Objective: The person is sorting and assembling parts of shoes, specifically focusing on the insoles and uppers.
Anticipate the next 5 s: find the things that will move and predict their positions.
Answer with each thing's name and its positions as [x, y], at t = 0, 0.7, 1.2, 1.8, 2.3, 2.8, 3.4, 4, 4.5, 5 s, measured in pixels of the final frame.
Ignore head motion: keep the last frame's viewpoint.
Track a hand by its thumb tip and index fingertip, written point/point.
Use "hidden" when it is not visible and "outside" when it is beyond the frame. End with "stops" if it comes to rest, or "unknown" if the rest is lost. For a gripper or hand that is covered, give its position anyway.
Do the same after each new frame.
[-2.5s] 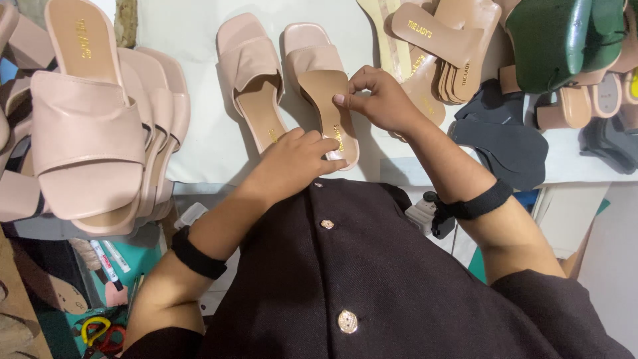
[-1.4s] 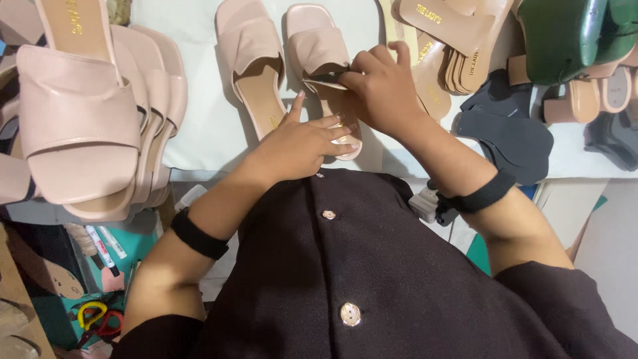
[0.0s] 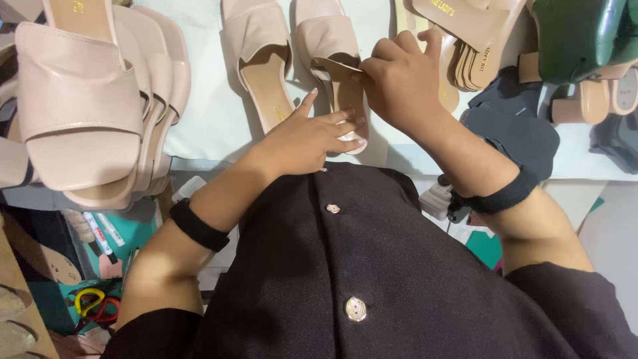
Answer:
tan insole with gold lettering: [346, 100] [340, 97] [334, 93] [337, 103] [340, 113] [335, 106] stops
left hand: [324, 155]/[362, 147] [320, 149]/[359, 147] [322, 147]/[359, 148] [320, 150]/[360, 149] [314, 147]/[354, 139] [332, 94]/[318, 74] [330, 89]/[312, 70] [331, 92]/[311, 73] [310, 153]/[313, 105] [309, 142]/[314, 116]
right hand: [363, 76]/[370, 78] [347, 82]/[363, 79] [335, 93]/[330, 70] [319, 83]/[316, 69] [337, 91]/[325, 84] [347, 96]/[348, 65] [339, 135]/[341, 81] [347, 159]/[342, 87] [358, 143]/[335, 124] [359, 150]/[327, 139]

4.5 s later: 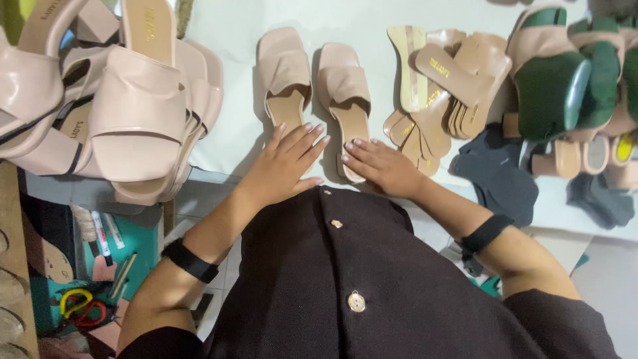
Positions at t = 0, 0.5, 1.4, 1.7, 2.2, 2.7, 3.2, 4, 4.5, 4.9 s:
tan insole with gold lettering: [352, 132] [352, 132] [352, 132] [352, 132] [352, 132] [350, 127] [290, 7] outside outside outside
pink heeled mule sandal: [346, 103] [346, 103] [346, 103] [346, 103] [346, 103] [335, 97] [274, 4] outside outside outside
pink heeled mule sandal: [285, 92] [285, 92] [285, 92] [285, 92] [285, 92] [279, 109] [276, 81] [276, 35] [272, 37] [271, 24]
left hand: [320, 179]/[328, 138] [319, 170]/[327, 147] [313, 155]/[300, 120] [318, 161]/[297, 118] [274, 193]/[289, 141] [292, 181]/[310, 143] [299, 128]/[317, 108] [329, 72]/[332, 32] [328, 73]/[326, 33] [303, 56]/[291, 14]
right hand: [362, 174]/[344, 155] [362, 180]/[335, 168] [332, 186]/[321, 140] [330, 188]/[317, 149] [326, 183]/[344, 121] [353, 156]/[367, 97] [316, 42]/outside [312, 6]/outside [327, 10]/outside [339, 57]/[316, 30]

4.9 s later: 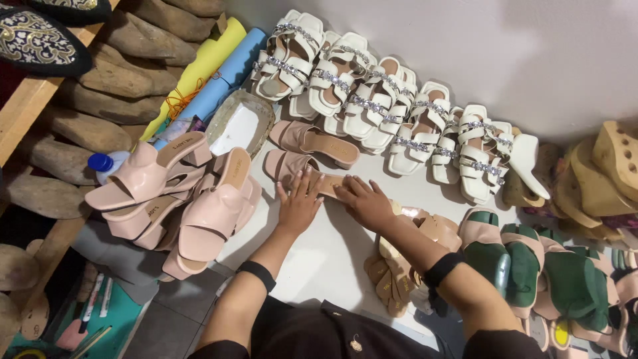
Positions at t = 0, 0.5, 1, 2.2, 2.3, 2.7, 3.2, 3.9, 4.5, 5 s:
glossy pink wide-strap sandal: [215, 209] [215, 209] [215, 209] [197, 193] [199, 196] [189, 189] [191, 198] [187, 205] [187, 200] [190, 195]
left hand: [323, 199]/[322, 175] [314, 194]/[320, 176] [317, 220]/[331, 202] [201, 244]/[156, 231] [203, 246]/[156, 232] [202, 240]/[161, 227] [199, 250]/[139, 239] [191, 238]/[166, 232] [202, 235]/[164, 222] [201, 230]/[166, 223]
right hand: [348, 207]/[336, 188] [344, 200]/[333, 186] [302, 229]/[296, 197] [219, 188]/[214, 170] [221, 187]/[215, 170] [202, 177]/[192, 163] [205, 186]/[207, 163] [199, 208]/[195, 180] [208, 217]/[204, 172] [236, 211]/[234, 173]

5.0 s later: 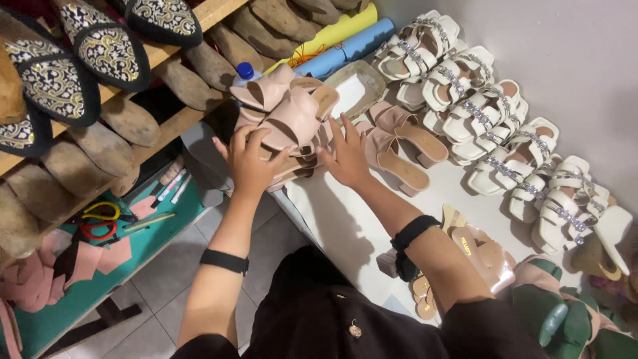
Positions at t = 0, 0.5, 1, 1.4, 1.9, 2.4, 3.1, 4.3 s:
glossy pink wide-strap sandal: [297, 116] [301, 120] [304, 130] [305, 132] [301, 130] [301, 130] [301, 130] hidden
left hand: [289, 151]/[268, 131] [290, 156]/[268, 135] [289, 163]/[268, 130] [297, 168]/[271, 129] [337, 193]/[334, 187] [399, 289]/[412, 275] [431, 334]/[440, 321] outside
right hand: [320, 150]/[333, 116] [333, 148]/[352, 117] [335, 149]/[353, 120] [330, 153]/[350, 120] [380, 179]/[386, 147] [490, 311]/[502, 296] outside outside

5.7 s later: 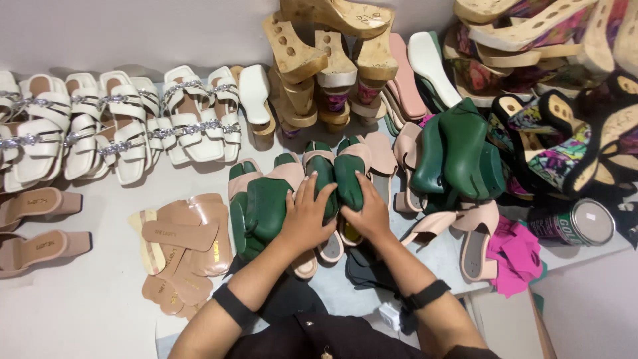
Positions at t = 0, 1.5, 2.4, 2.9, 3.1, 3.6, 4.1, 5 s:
green plastic shoe last: [321, 184] [292, 226] [305, 214] [302, 214] [301, 212] [298, 213] [289, 216] [114, 338]
pink sandal with grey footbed: [327, 227] [296, 196] [313, 188] [310, 191] [309, 189] [305, 187] [294, 193] [95, 313]
pink sandal with grey footbed: [380, 165] [375, 163] [375, 155] [375, 155] [375, 155] [372, 151] [381, 148] [152, 268]
left hand: [335, 222]/[331, 184] [291, 251]/[290, 208] [309, 242]/[296, 187] [306, 245]/[291, 186] [307, 243]/[291, 184] [300, 247]/[289, 188] [288, 263]/[277, 197] outside/[99, 326]
right hand: [344, 207]/[358, 172] [355, 197]/[379, 177] [393, 200]/[407, 197] [397, 207]/[409, 186] [367, 203]/[376, 179] [359, 191]/[378, 168] [384, 207]/[397, 185] [195, 305]/[198, 275]

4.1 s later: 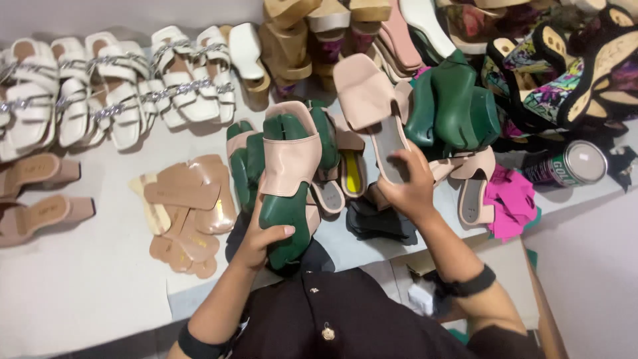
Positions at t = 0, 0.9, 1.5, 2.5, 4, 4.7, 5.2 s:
green plastic shoe last: [287, 191] [113, 325] [79, 300] [68, 290] [60, 312] [195, 328] [375, 264]
pink sandal with grey footbed: [290, 167] [108, 293] [74, 275] [77, 265] [104, 285] [75, 269] [75, 269]
pink sandal with grey footbed: [376, 118] [162, 244] [109, 241] stops
left hand: [288, 235]/[273, 172] [110, 341]/[110, 307] [78, 309]/[70, 286] [51, 277]/[72, 254] [78, 256]/[90, 237] outside/[110, 318] [315, 289]/[335, 257]
right hand: [382, 178]/[394, 155] [201, 282]/[201, 253] [122, 295]/[132, 254] [75, 342]/[60, 333] [74, 327]/[82, 291] [217, 354]/[229, 316] [403, 305]/[414, 273]

